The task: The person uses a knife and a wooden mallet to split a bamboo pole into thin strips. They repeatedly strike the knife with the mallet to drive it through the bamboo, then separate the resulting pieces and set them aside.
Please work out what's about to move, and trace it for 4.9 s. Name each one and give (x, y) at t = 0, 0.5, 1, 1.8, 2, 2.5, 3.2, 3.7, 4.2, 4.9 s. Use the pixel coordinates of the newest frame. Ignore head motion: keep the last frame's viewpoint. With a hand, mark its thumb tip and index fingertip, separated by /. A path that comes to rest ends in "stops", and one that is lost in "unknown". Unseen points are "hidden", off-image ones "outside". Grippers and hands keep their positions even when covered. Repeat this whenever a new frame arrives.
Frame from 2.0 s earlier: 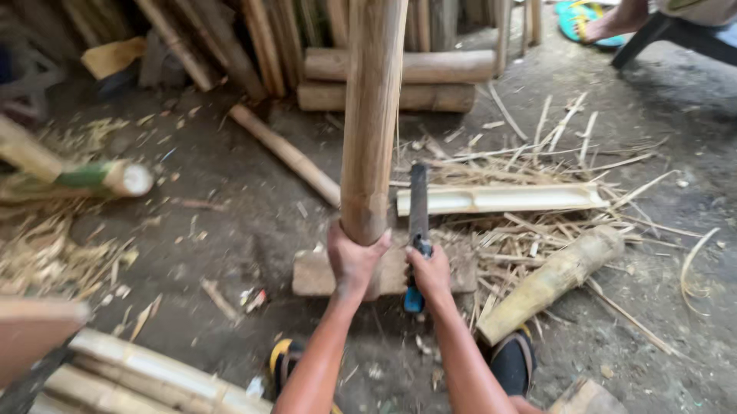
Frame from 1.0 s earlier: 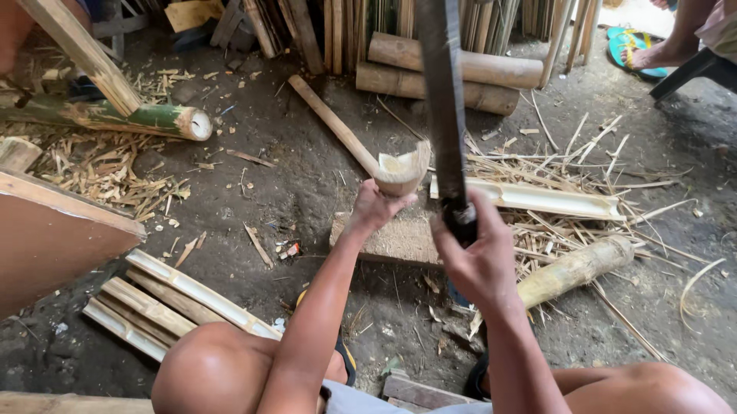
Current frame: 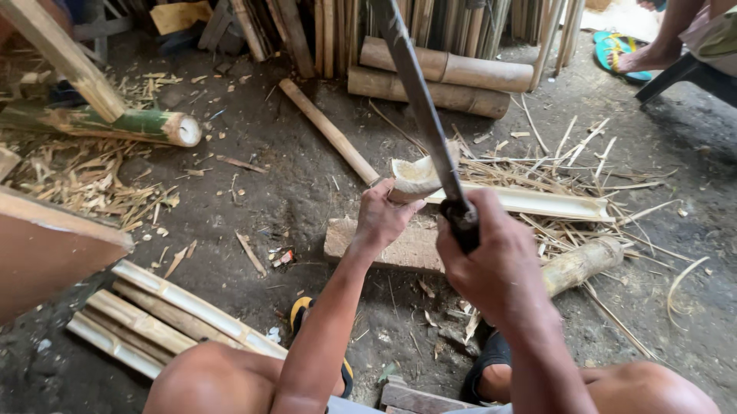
machete knife with blue handle end: (433, 138) (505, 86) (478, 48) (468, 155) (430, 190) (403, 268) (396, 261) (358, 247) (348, 243) (382, 219)
split bamboo length: (412, 184) (433, 136) (428, 103) (503, 126) (441, 145) (435, 206) (343, 145) (252, 200) (277, 227) (265, 235)
narrow bamboo strip: (330, 133) (330, 133) (330, 133) (330, 133) (330, 133) (330, 133) (330, 133) (330, 133) (330, 133) (305, 137)
left hand: (421, 204)/(409, 184) (435, 180)/(424, 150) outside (383, 111)/(381, 136) (382, 133)/(379, 153) (337, 162)/(326, 151) (374, 166)/(362, 161) (262, 187)/(244, 189) (297, 227)/(277, 212) (343, 174)/(317, 184)
right hand: (446, 224)/(461, 218) (488, 166)/(526, 136) (495, 108)/(510, 96) (511, 210)/(510, 193) (447, 203)/(454, 202) (407, 230)/(413, 229) (396, 280)/(407, 277) (353, 273)/(364, 277) (345, 267)/(354, 271) (373, 241)/(379, 249)

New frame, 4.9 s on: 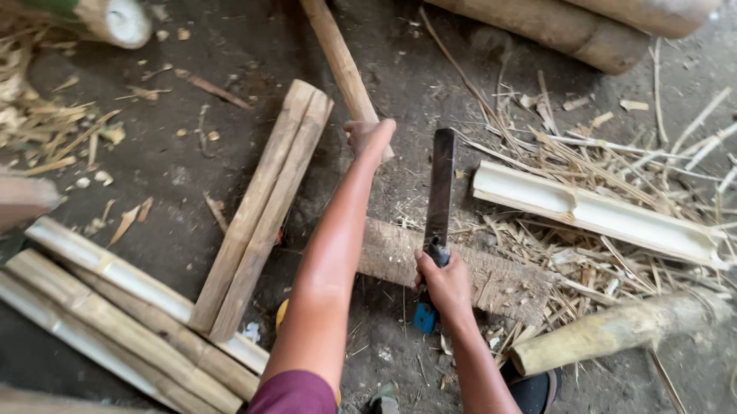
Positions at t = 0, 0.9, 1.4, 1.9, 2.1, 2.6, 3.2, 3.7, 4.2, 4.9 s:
machete knife with blue handle end: (438, 224) (455, 263) (650, 287) outside outside outside outside outside outside outside
narrow bamboo strip: (343, 63) (316, 233) stops
split bamboo length with pale inside: (601, 215) (601, 215) (597, 221) (625, 173) (615, 120) (475, 265) (467, 282) (467, 281) (505, 234) (528, 116)
left hand: (389, 125)/(349, 129) (406, 229)/(396, 208) (603, 232)/(605, 220) (609, 186)/(625, 174) (606, 249)/(602, 184) (512, 364)/(512, 315) (488, 362)/(505, 340) (505, 360)/(512, 334) (535, 299)/(553, 268) (510, 208)/(495, 139)
right hand: (417, 256)/(424, 266) (430, 286)/(434, 294) (603, 294)/(596, 304) outside/(728, 344) outside outside outside outside outside outside

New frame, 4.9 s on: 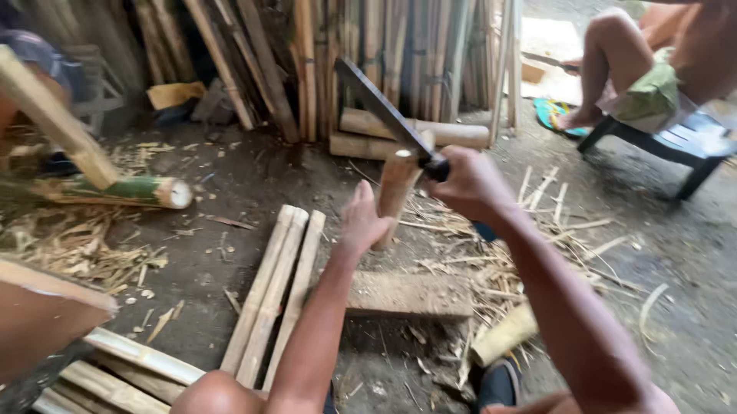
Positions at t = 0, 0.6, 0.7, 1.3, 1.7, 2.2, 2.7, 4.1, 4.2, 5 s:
machete knife with blue handle end: (409, 138) (375, 154) (404, 152) (427, 149) (391, 240) (408, 200) (432, 199) (433, 289) (450, 286) (461, 297)
split bamboo length with pale inside: (395, 195) (374, 219) (387, 218) (408, 160) (387, 241) (413, 189) (467, 171) (364, 231) (370, 263) (419, 221)
bamboo strip with pale inside: hidden hidden hidden hidden hidden hidden hidden (416, 233) (428, 234) (434, 227)
left hand: (390, 226)/(369, 196) (386, 264)/(368, 248) (387, 248)/(381, 255) (390, 229)/(378, 215) (398, 298)/(383, 285) (380, 279)/(370, 274) (457, 218)/(398, 162) (387, 300)/(350, 279) (389, 313)/(351, 287) (426, 244)/(432, 254)
right hand: (436, 188)/(445, 184) (407, 205)/(419, 199) (418, 209)/(434, 202) (435, 195)/(445, 187) (412, 266)/(415, 261) (432, 242)/(437, 237) (443, 263)/(442, 255) (426, 321)/(442, 316) (434, 312)/(454, 306) (426, 265)/(427, 256)

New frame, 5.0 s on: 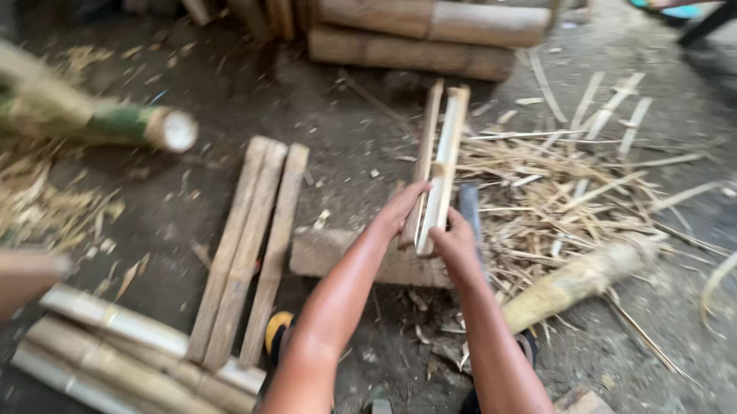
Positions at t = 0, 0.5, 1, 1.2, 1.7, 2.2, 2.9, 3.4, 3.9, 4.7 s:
split bamboo length: (227, 250) (227, 250) (227, 250) (227, 250) (207, 232) (92, 286) (158, 293) stops
narrow bamboo strip: (275, 253) (275, 253) (275, 253) (275, 253) (278, 237) (156, 239) (210, 238) (182, 275) (159, 268) (438, 147)
split bamboo length with pale inside: (423, 161) (240, 246) (229, 233) (236, 234) (227, 244) (128, 277) (166, 261) stops
bamboo strip with pale inside: (443, 170) (250, 261) (246, 245) (243, 248) (225, 265) (115, 268) (112, 238) (141, 238) (140, 257) (171, 317)
left hand: (432, 182)/(439, 193) (250, 290)/(232, 279) (225, 278)/(206, 271) (223, 275)/(221, 280) (239, 292)/(228, 280) (177, 290)/(169, 305) (201, 245)/(192, 247) (160, 249)/(168, 260) (139, 249)/(145, 252) (468, 197)/(459, 198)
right hand: (427, 223)/(430, 205) (242, 350)/(251, 314) (239, 282)/(267, 284) (242, 283)/(263, 287) (239, 295)/(264, 271) (189, 288)/(187, 258) (242, 292)/(238, 268) (246, 278)/(250, 258) (236, 282)/(234, 260) (456, 260)/(480, 245)

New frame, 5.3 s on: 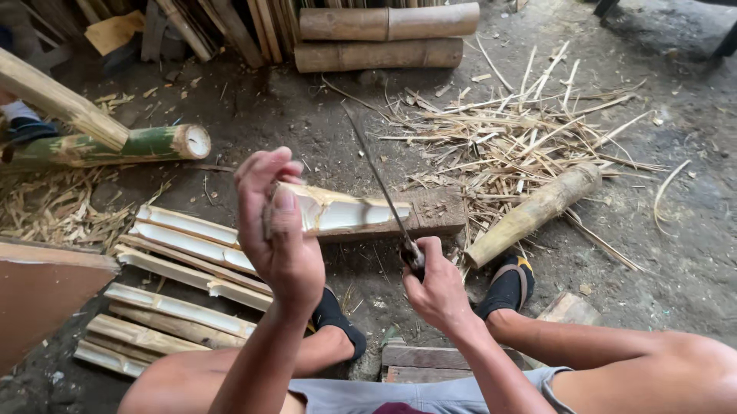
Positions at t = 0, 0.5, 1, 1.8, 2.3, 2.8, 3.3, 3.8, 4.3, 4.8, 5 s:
machete knife with blue handle end: (386, 195) (388, 214) (357, 226) (369, 201) (379, 203) (364, 196) (374, 206) (338, 237) (381, 235) (410, 227) (412, 220)
narrow bamboo strip: (334, 210) (368, 264) (361, 265) (346, 238) (335, 227) (322, 227) (318, 229) (323, 240) (314, 235) (295, 223) (294, 215)
left hand: (286, 193)/(286, 158) (369, 304)/(345, 290) (351, 284)/(334, 270) (323, 257)/(299, 234) (305, 233)/(283, 213) (286, 222)/(268, 210) (282, 223)/(261, 223) (288, 242)/(265, 232) (272, 237)/(252, 228) (221, 214)/(223, 200) (193, 196)/(240, 183)
right hand: (409, 263)/(419, 247) (404, 290)/(415, 273) (392, 296)/(402, 278) (390, 278)/(397, 267) (394, 259)/(402, 241) (394, 253)/(404, 238) (399, 271)/(408, 254) (379, 297)/(390, 278) (392, 273)/(400, 254) (418, 265)/(426, 254) (424, 261)/(429, 247)

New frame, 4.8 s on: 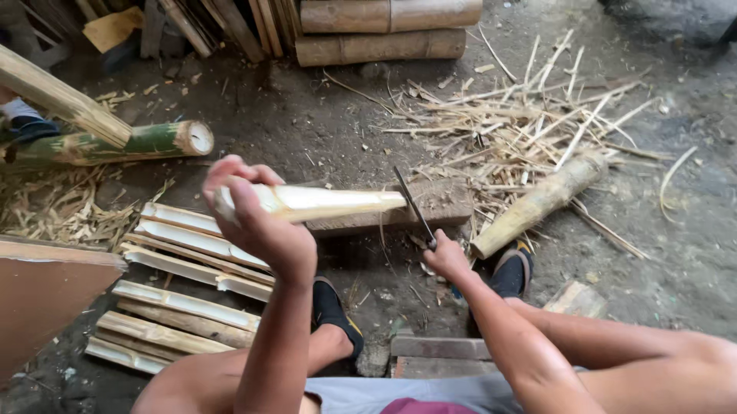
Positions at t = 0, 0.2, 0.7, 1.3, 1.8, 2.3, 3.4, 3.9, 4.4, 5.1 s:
machete knife with blue handle end: (419, 216) (422, 208) (389, 197) (378, 192) (361, 206) (397, 209) (372, 199) (387, 200) (386, 200) (396, 216)
narrow bamboo strip: (311, 202) (312, 191) (341, 228) (337, 228) (334, 229) (337, 216) (336, 201) (323, 198) (319, 204) (318, 203)
left hand: (240, 191)/(242, 177) (215, 169)/(260, 159) (339, 217)/(332, 227) (333, 207)/(323, 221) (324, 198)/(317, 217) (319, 192)/(312, 213) (311, 192)/(321, 210) (278, 166)/(294, 196) (267, 168)/(282, 199) (265, 166)/(281, 195)
right hand: (426, 254)/(434, 243) (433, 250)/(438, 236) (405, 259)/(416, 248) (403, 264)/(417, 259) (398, 259)/(409, 245) (400, 238)/(413, 224) (402, 262)/(409, 247) (401, 260)/(409, 249) (405, 252)/(414, 241) (406, 254)/(414, 242)

